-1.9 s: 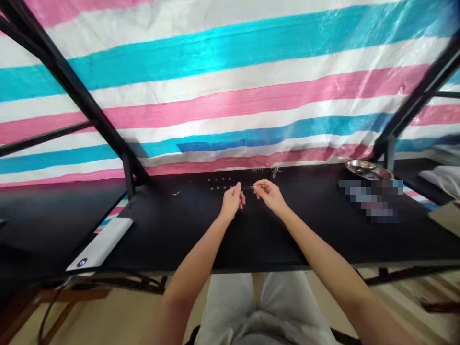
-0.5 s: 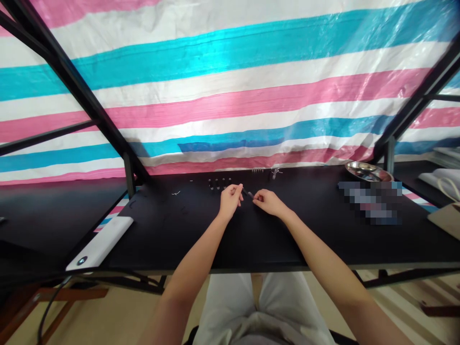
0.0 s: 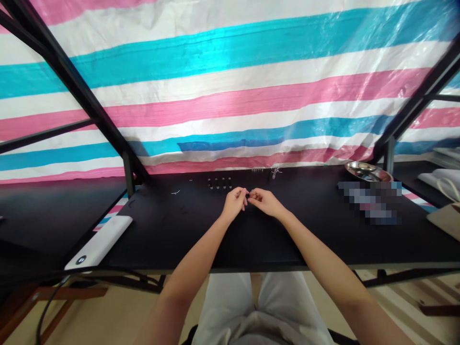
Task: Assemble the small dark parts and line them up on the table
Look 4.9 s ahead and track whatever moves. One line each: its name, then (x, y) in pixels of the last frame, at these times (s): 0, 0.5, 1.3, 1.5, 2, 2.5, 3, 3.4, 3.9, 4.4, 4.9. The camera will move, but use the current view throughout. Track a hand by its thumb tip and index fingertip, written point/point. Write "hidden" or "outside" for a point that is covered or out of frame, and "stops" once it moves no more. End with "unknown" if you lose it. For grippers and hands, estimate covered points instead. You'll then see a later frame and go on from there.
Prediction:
small dark part with clear cap: (248, 195) (251, 195) (272, 176) stops
right hand: (249, 201)/(251, 200) (253, 200)/(252, 200) (272, 179)/(274, 181) (270, 178)/(272, 179) (271, 181)/(273, 181) (275, 183)/(275, 182) (274, 183)/(275, 183) (276, 190)/(280, 190) (261, 197)/(266, 201) stops

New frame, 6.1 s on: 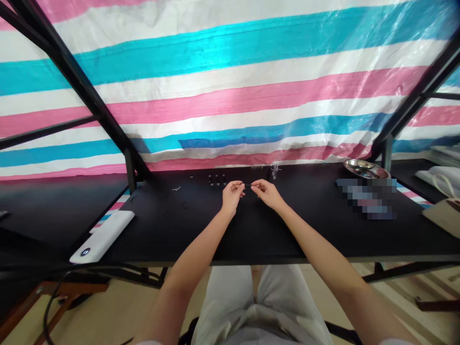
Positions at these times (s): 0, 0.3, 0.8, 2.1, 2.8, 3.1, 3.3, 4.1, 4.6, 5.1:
small dark part with clear cap: (247, 185) (252, 187) (254, 181) (272, 177) stops
left hand: (245, 185)/(241, 184) (244, 185)/(241, 185) (251, 190)/(248, 189) (257, 204)/(258, 205) (258, 206)/(260, 205) (258, 206)/(260, 205) (258, 206)/(260, 205) (239, 187)/(236, 175) (231, 185)/(222, 171) (227, 183)/(229, 181)
right hand: (252, 188)/(252, 187) (260, 191)/(259, 191) (260, 182)/(260, 182) (270, 180)/(271, 183) (271, 183)/(271, 183) (274, 182)/(275, 184) (273, 182)/(274, 184) (277, 189)/(278, 190) (260, 202)/(263, 206) (259, 201)/(261, 204)

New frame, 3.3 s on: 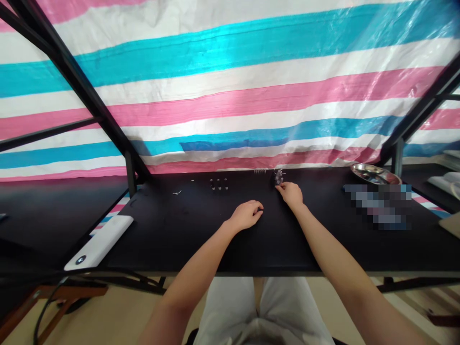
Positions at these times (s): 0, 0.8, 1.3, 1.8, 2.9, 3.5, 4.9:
small dark part with clear cap: (226, 184) (226, 184) (228, 185) (230, 187) (254, 190) stops
left hand: (261, 213)/(264, 211) (242, 192)/(238, 180) (233, 190)/(224, 175) (229, 188)/(232, 185) (251, 191)/(250, 190) (247, 189)/(248, 202) (254, 195)/(249, 197)
right hand: (277, 187)/(278, 188) (281, 194)/(282, 195) (264, 208)/(267, 212) (262, 206)/(264, 210) (262, 188)/(262, 189) (260, 190)/(260, 191) (258, 197)/(257, 195)

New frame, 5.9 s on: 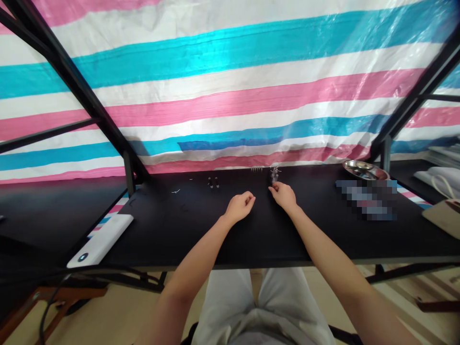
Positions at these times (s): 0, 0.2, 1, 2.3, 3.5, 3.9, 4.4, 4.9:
small dark part with clear cap: (216, 182) (216, 182) (216, 182) hidden (247, 188) stops
left hand: (254, 199)/(254, 202) (254, 199)/(254, 202) (254, 199)/(255, 203) (220, 182)/(219, 176) (247, 189)/(245, 188) (245, 188)/(246, 189) (248, 195)/(248, 193) (244, 191)/(245, 200)
right hand: (271, 188)/(271, 189) (271, 186)/(272, 187) (275, 186)/(274, 185) (264, 187)/(266, 194) (258, 186)/(258, 189) stops

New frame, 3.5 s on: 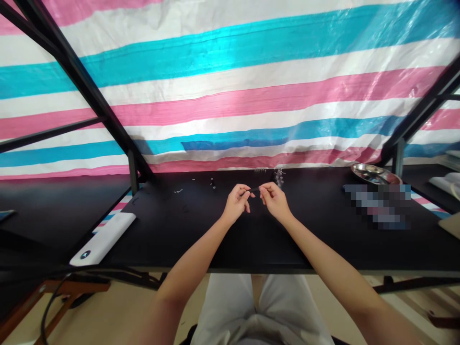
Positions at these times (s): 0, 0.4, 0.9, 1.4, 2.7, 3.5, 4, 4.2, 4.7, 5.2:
small dark part with clear cap: (250, 191) (253, 191) (253, 192) (253, 191) (256, 191) (264, 196) (278, 190) stops
left hand: (250, 192)/(248, 191) (247, 191)/(249, 191) (251, 197)/(250, 195) (246, 193)/(248, 203) (251, 192)/(246, 196) (252, 196)/(252, 197) (256, 205)/(258, 205) stops
right hand: (261, 189)/(261, 191) (261, 190)/(260, 191) (262, 190)/(260, 191) (260, 190)/(259, 194) (254, 196)/(255, 196) (261, 201)/(264, 202) (274, 193)/(276, 194) (273, 193)/(275, 193) (282, 194)/(280, 192) (278, 195)/(282, 194)

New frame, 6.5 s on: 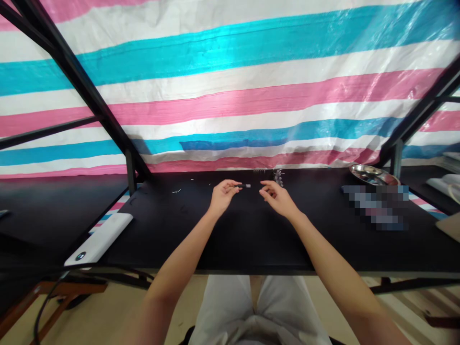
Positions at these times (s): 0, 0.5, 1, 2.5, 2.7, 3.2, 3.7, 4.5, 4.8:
small dark part with clear cap: (243, 186) (251, 192) (250, 190) (263, 195) (277, 192) (276, 195) (280, 195) (284, 198) (282, 199)
left hand: (240, 188)/(237, 185) (246, 194)/(245, 192) (240, 191)/(238, 189) (246, 199)/(247, 197) (246, 203)/(249, 202) (246, 205)/(250, 203) (247, 206)/(251, 204) (228, 201)/(232, 199) (228, 203)/(232, 201)
right hand: (262, 192)/(261, 185) (257, 193)/(258, 191) (261, 191)/(262, 190) (259, 201)/(262, 201) (272, 194)/(274, 195) (273, 199)/(275, 200) (283, 202)/(282, 200) stops

